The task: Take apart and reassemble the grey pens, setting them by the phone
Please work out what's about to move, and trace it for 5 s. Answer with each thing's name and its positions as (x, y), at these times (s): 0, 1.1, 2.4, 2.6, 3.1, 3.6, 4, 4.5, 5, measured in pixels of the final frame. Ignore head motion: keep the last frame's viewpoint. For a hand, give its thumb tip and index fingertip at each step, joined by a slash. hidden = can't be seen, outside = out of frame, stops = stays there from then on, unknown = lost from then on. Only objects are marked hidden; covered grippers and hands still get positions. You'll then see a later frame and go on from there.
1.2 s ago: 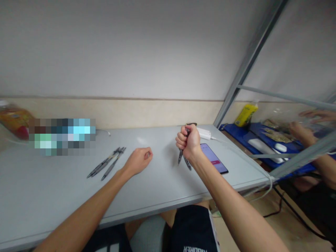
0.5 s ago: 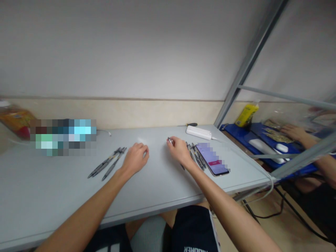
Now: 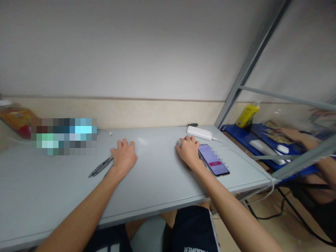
grey retractable pen: hidden (137, 157) (168, 150) (169, 152) (164, 157) (159, 162) (164, 157) (165, 151) (167, 150)
left hand: (130, 151)/(132, 147) (149, 151)/(152, 147) (153, 150)/(154, 151) (154, 150)/(155, 153) (158, 156)/(160, 152) (150, 160)/(152, 162) (159, 156)/(156, 160) (156, 150)/(156, 150) (155, 147)/(154, 146)
right hand: (178, 144)/(180, 143) (159, 155)/(158, 152) (173, 152)/(172, 151) (171, 155)/(170, 154) (161, 162)/(168, 165) (164, 162)/(163, 165) (166, 158)/(168, 160) (167, 152)/(168, 155) (170, 152)/(171, 152)

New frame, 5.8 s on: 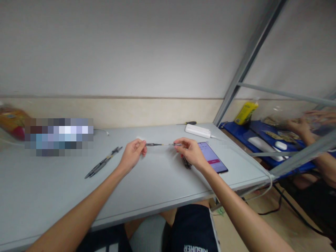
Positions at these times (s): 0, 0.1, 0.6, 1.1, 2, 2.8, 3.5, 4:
grey retractable pen: (160, 145) (159, 144) (158, 144) (158, 145) (161, 145) (163, 148) (163, 150) (164, 153)
left hand: (147, 142)/(146, 148) (146, 141)/(145, 147) (146, 141)/(145, 145) (146, 142)/(145, 146) (148, 142)/(145, 146) (150, 145)/(147, 147) (149, 145)/(146, 147) (152, 147)/(149, 149)
right hand: (175, 146)/(174, 144) (177, 145)/(175, 143) (183, 146)/(182, 142) (180, 147)/(180, 144) (171, 148)/(170, 144) (172, 143)/(171, 152) (169, 149)/(171, 159) (169, 151)/(171, 163)

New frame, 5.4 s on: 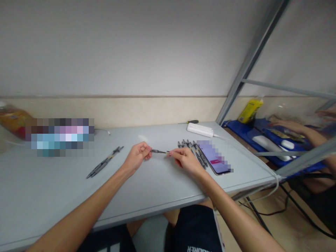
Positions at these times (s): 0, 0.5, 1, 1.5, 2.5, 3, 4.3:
grey retractable pen: (166, 152) (167, 153) (166, 157) (165, 156) (179, 142) (182, 142) (180, 145)
left hand: (153, 147)/(149, 152) (155, 148)/(151, 153) (159, 153)/(155, 159) (158, 153)/(154, 159) (154, 149)/(154, 150) (150, 152)/(151, 154) (150, 153)/(151, 157)
right hand: (169, 153)/(167, 159) (169, 153)/(168, 160) (169, 157)/(165, 159) (167, 157)/(170, 167) (186, 122)/(181, 126) (186, 117)/(187, 128) (181, 123)/(184, 133)

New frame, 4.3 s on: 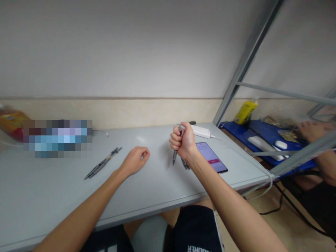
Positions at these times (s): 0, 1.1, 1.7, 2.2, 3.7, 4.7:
grey retractable pen: (177, 145) (171, 157) (177, 153) stops
grey retractable pen: (105, 163) (105, 163) (105, 163) (128, 158) (117, 147) (163, 147)
grey retractable pen: (101, 163) (101, 163) (101, 163) (126, 158) hidden (107, 164)
left hand: (148, 154)/(149, 157) (146, 153)/(148, 152) (133, 149)/(132, 142) (143, 152)/(146, 145) (130, 143)/(131, 141) (151, 149)/(151, 148)
right hand: (179, 124)/(181, 134) (164, 148)/(164, 148) (178, 142)/(181, 135) (164, 156)/(162, 148) (160, 160)/(158, 155) (178, 146)/(176, 154)

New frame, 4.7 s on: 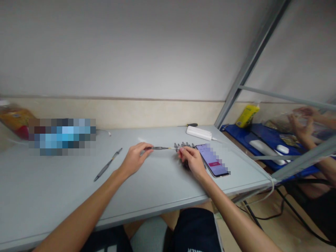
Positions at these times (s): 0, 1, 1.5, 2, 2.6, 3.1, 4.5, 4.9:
grey retractable pen: (166, 148) (163, 167) (161, 163) (168, 148) (160, 147) (163, 146) (158, 146) (155, 145)
left hand: (153, 150)/(153, 149) (159, 160)/(158, 165) (155, 162)/(155, 165) unknown
right hand: (180, 148)/(178, 155) (159, 170)/(165, 177) unknown

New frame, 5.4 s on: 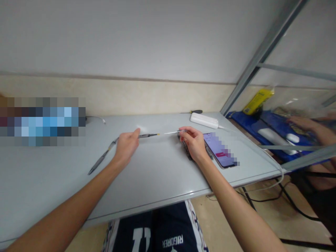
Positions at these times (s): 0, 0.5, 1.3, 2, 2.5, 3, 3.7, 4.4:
grey retractable pen: (158, 134) (159, 136) (164, 136) (164, 135) (165, 135) (163, 137) (164, 143) (154, 149)
left hand: (140, 130)/(135, 142) (142, 132)/(137, 145) (148, 131)/(148, 135) (147, 132)/(146, 136) (149, 132)/(147, 136) (150, 132)/(146, 138) (153, 135)/(149, 137) (144, 124)/(134, 140)
right hand: (180, 133)/(179, 129) (171, 138)/(171, 135) (177, 131)/(178, 147) (174, 136)/(173, 134) (173, 137)/(172, 134) (169, 142)/(169, 135) (165, 144)/(164, 148) (152, 151)/(155, 153)

